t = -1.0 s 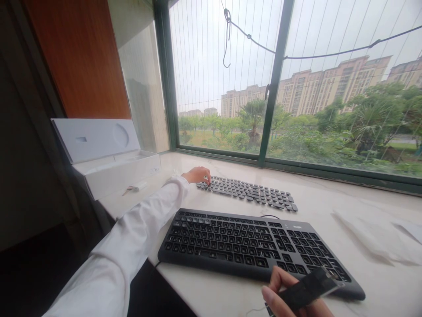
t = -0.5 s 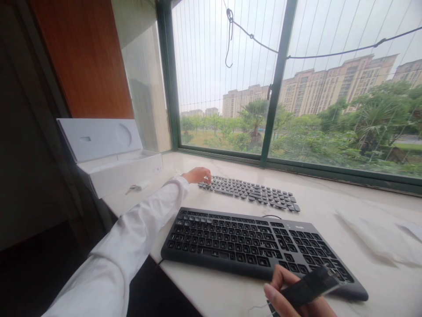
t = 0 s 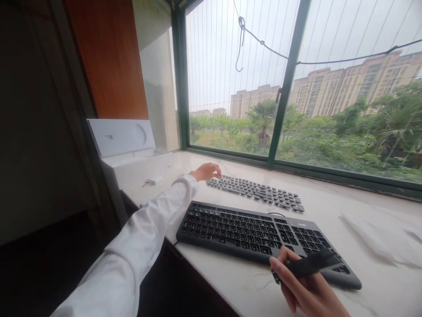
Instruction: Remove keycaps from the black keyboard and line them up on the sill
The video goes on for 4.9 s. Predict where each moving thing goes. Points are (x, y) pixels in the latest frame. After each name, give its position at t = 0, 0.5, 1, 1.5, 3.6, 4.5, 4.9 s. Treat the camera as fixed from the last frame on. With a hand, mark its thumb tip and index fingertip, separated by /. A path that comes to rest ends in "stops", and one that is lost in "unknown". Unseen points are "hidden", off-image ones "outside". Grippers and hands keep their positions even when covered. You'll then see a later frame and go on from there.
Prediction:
black keycap puller with brush: (307, 266) (316, 252) (290, 235) (222, 191) hidden (218, 187) (218, 188)
left hand: (221, 178)/(220, 179) (221, 188)/(220, 188) (191, 208)/(195, 209) (194, 217)/(197, 213) stops
right hand: (273, 261)/(282, 282) (281, 251)/(291, 270) (269, 226)/(271, 241) (215, 181)/(217, 198) unknown

